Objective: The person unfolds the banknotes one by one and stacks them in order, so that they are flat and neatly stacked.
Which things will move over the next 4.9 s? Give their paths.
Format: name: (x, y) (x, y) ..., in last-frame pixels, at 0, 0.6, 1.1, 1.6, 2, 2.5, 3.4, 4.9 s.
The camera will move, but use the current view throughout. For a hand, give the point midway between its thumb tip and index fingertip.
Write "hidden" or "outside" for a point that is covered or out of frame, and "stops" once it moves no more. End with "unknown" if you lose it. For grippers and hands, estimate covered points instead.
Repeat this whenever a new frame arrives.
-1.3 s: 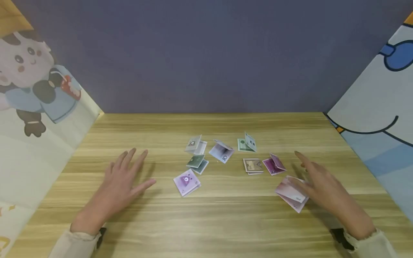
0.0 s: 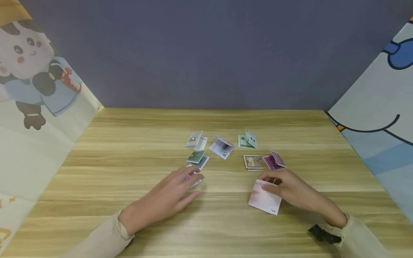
pink 100 banknote: (265, 197) (237, 192) (228, 181) (224, 177) (226, 175) (224, 185) (227, 188) (233, 188)
left hand: (203, 187) (225, 188) (222, 189) (220, 182) (214, 175) (226, 171) (218, 174) (210, 181)
right hand: (262, 186) (234, 182) (230, 169) (236, 173) (238, 172) (232, 178) (236, 178) (261, 185)

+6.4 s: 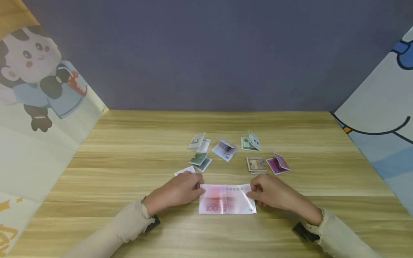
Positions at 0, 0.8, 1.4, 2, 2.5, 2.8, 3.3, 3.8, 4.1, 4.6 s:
blue 10 banknote: (225, 150) (225, 150) (225, 150) (225, 150) (225, 150) (224, 150) (223, 151) (223, 151) (223, 142) (222, 138)
left hand: (203, 193) (201, 194) (200, 194) (199, 169) (190, 145) (191, 140) (201, 141) (210, 145) (211, 142) (214, 139)
right hand: (254, 198) (257, 201) (256, 197) (251, 158) (243, 138) (233, 143) (232, 150) (235, 156) (231, 150) (229, 147)

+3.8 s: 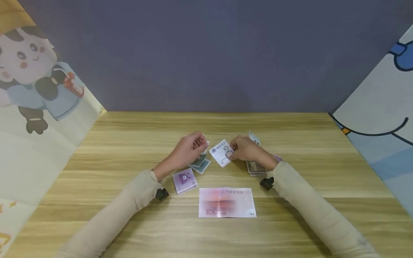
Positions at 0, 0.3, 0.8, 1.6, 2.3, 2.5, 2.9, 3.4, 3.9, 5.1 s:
blue 10 banknote: (222, 153) (221, 144) (221, 139) (218, 143) (220, 157) (221, 160) (221, 161) (223, 164) (226, 169) (225, 188)
left hand: (208, 147) (209, 143) (213, 141) (211, 146) (213, 159) (213, 160) (212, 162) (207, 165) (205, 170) (201, 191)
right hand: (234, 157) (229, 151) (228, 148) (231, 143) (225, 151) (224, 153) (229, 159) (240, 162) (248, 166) (250, 192)

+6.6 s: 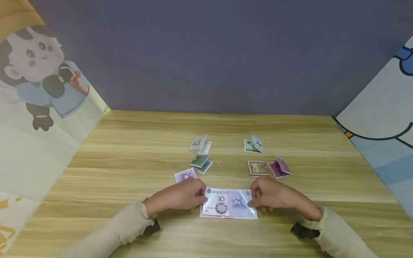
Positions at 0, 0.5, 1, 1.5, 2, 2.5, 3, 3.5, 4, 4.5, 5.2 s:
light purple 5 banknote: (185, 175) (185, 175) (185, 175) (185, 175) (185, 175) (185, 175) (185, 180) (187, 181) (199, 173) (214, 176) (219, 176)
left hand: (206, 204) (206, 201) (204, 202) (202, 199) (196, 182) (184, 176) (186, 179) (183, 184) (191, 179) (202, 180) (202, 162)
right hand: (256, 206) (255, 201) (257, 203) (253, 196) (243, 183) (236, 177) (228, 176) (228, 177) (223, 176) (222, 179) (226, 178)

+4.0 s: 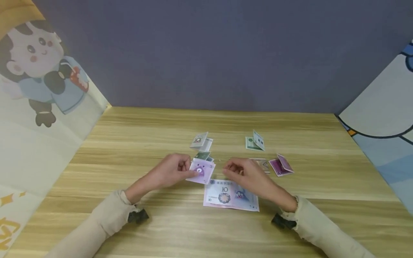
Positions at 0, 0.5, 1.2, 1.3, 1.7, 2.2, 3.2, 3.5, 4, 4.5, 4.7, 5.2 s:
light purple 5 banknote: (201, 171) (214, 172) (218, 171) (217, 173) (220, 187) (221, 187) (226, 188) (228, 185) (228, 183) (228, 181) (229, 183) (231, 195)
left hand: (193, 176) (203, 178) (203, 159) (207, 160) (217, 177) (218, 180) (214, 177) (211, 175) (209, 174) (204, 174) (206, 177) (209, 188)
right hand: (224, 173) (223, 177) (227, 175) (227, 176) (225, 185) (225, 187) (239, 187) (245, 187) (251, 188) (255, 190) (254, 191) (256, 202)

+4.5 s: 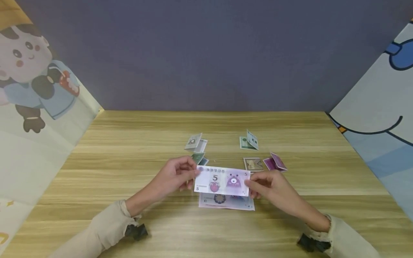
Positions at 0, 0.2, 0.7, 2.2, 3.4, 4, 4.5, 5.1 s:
light purple 5 banknote: (222, 181) (223, 183) (225, 194) (226, 188) stops
left hand: (199, 175) (201, 178) (205, 189) (206, 183) (206, 183) (209, 186) (208, 189) (208, 190)
right hand: (249, 189) (249, 190) (251, 201) (249, 188) (255, 167) (265, 137) (252, 140) (253, 143)

